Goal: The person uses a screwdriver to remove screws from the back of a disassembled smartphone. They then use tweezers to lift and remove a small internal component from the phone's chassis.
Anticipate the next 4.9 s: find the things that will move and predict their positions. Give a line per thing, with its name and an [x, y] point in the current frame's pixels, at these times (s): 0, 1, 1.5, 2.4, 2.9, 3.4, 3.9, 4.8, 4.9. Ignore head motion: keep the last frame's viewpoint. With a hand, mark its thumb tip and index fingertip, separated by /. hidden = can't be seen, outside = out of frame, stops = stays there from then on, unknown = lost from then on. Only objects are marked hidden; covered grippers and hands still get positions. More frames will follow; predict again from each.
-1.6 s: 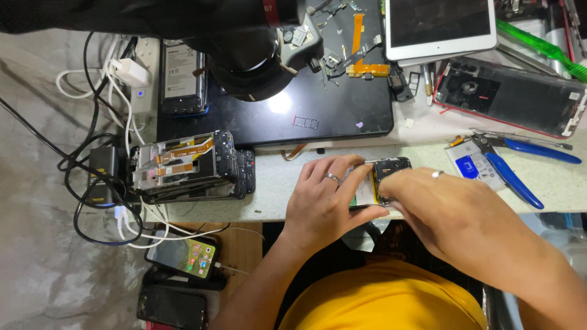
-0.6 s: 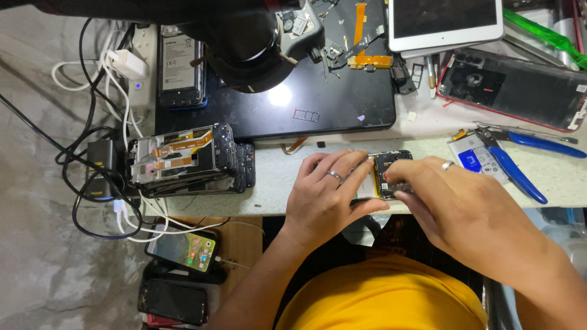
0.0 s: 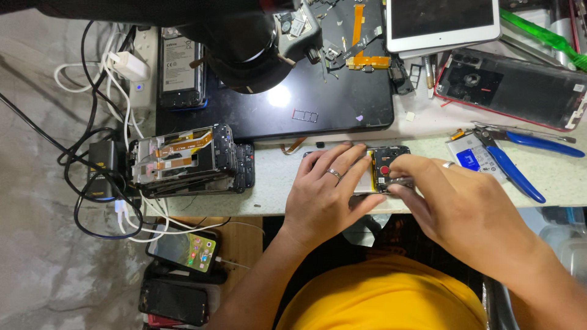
silver precision screwdriver: [402, 182] hidden hidden hidden [404, 177] [410, 180] [435, 159] [420, 142] [408, 148]
right hand: [399, 197]/[399, 168] [383, 207]/[382, 177] [393, 199]/[392, 174] [393, 194]/[397, 166] [396, 198]/[397, 165] [406, 194]/[408, 166] [423, 170]/[438, 144] [403, 152]/[418, 131] [403, 160]/[409, 141]

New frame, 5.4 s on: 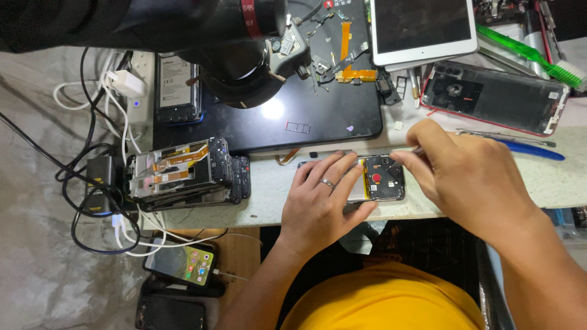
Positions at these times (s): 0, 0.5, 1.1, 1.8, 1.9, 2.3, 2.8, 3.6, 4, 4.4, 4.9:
silver precision screwdriver: [417, 150] [409, 158] [408, 158] [413, 157] [410, 159] [410, 159] [420, 168] [426, 179] [422, 179] [399, 185] [426, 172]
right hand: [397, 165]/[414, 150] [398, 168]/[408, 146] [396, 170]/[403, 144] [400, 168]/[412, 144] [401, 170]/[406, 147] [399, 171]/[407, 143] [410, 180]/[416, 159] [420, 191]/[423, 171] [414, 191]/[420, 170] [406, 186]/[398, 170] [407, 178]/[429, 171]

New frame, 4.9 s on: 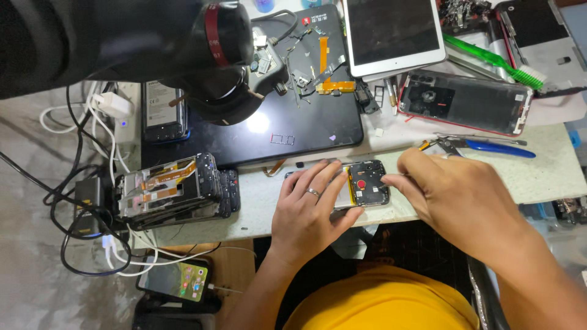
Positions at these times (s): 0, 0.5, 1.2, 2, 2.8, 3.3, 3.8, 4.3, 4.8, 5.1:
silver precision screwdriver: [405, 176] [399, 180] [393, 184] [391, 182] [395, 179] [399, 178] [394, 180] stops
right hand: [387, 182]/[407, 175] [388, 187]/[402, 178] [389, 190]/[393, 169] [387, 192]/[391, 169] [387, 190]/[393, 166] [384, 187]/[395, 165] [383, 191]/[393, 165] [388, 194]/[390, 170] stops

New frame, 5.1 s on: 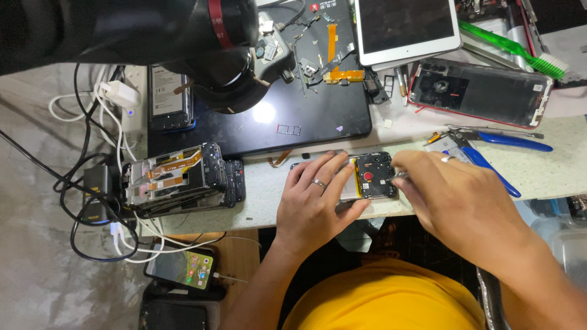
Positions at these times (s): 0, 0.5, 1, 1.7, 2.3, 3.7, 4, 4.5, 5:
silver precision screwdriver: [402, 174] [406, 176] [412, 173] [428, 178] [421, 177] [413, 178] [417, 177] [410, 181] [410, 183]
left hand: [365, 202]/[350, 166] [364, 203]/[350, 167] [383, 199]/[372, 178] [384, 200]/[380, 183] stops
right hand: [397, 188]/[403, 163] [399, 187]/[409, 164] [403, 184]/[411, 158] [413, 189]/[424, 164] [407, 188]/[418, 168] [403, 187]/[417, 167] [403, 187]/[421, 165] [404, 190]/[419, 166] [406, 193]/[417, 169]

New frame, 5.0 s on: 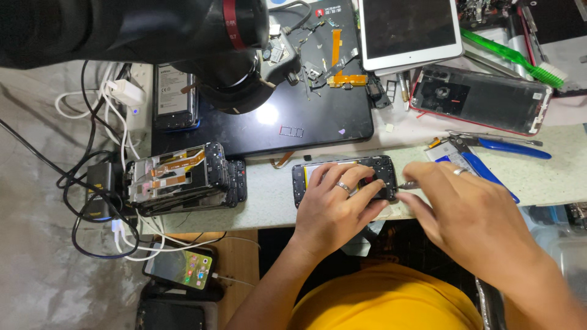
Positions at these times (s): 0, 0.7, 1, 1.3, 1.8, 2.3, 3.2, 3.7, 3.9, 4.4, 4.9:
silver precision screwdriver: [410, 186] [410, 184] [410, 186] [411, 186] [410, 185] [413, 184] [425, 187] [418, 193] [413, 190] [402, 191] [421, 180]
left hand: [383, 204]/[379, 184] [383, 204]/[379, 184] [383, 204]/[378, 184] [383, 204]/[379, 184] [383, 205]/[379, 185] [383, 204]/[379, 184] [381, 202]/[377, 182] [380, 203]/[373, 176] [375, 204]/[366, 170] [345, 207]/[326, 170] [345, 208]/[326, 171]
right hand: [406, 196]/[417, 173] [407, 195]/[412, 175] [405, 196]/[412, 175] [404, 194]/[413, 171] [406, 195]/[411, 171] [410, 196]/[417, 171] [414, 199]/[422, 175] [411, 204]/[415, 185] [399, 198]/[415, 183] [400, 200]/[404, 182] [393, 192]/[417, 180]

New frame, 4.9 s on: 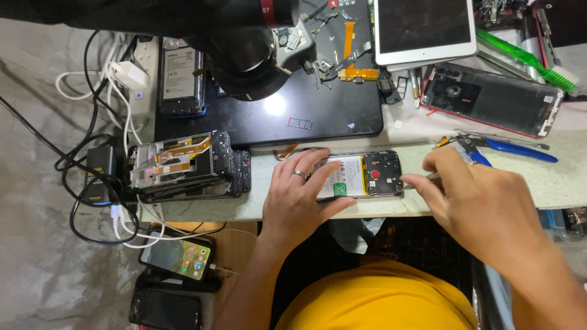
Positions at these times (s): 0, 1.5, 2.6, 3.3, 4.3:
opened smartphone with exposed battery: [349, 176] [348, 177] [346, 172] [347, 174] [358, 148]
silver precision screwdriver: [431, 176] [421, 183] [420, 178] [447, 172] [410, 158]
left hand: [351, 202]/[334, 164] [351, 203]/[334, 163] [351, 196]/[335, 159] [351, 201]/[334, 160] [345, 161]/[345, 138]
right hand: [402, 188]/[427, 176] [408, 193]/[416, 167] [410, 189]/[421, 164] [444, 174]/[450, 167] [395, 185]/[400, 174]

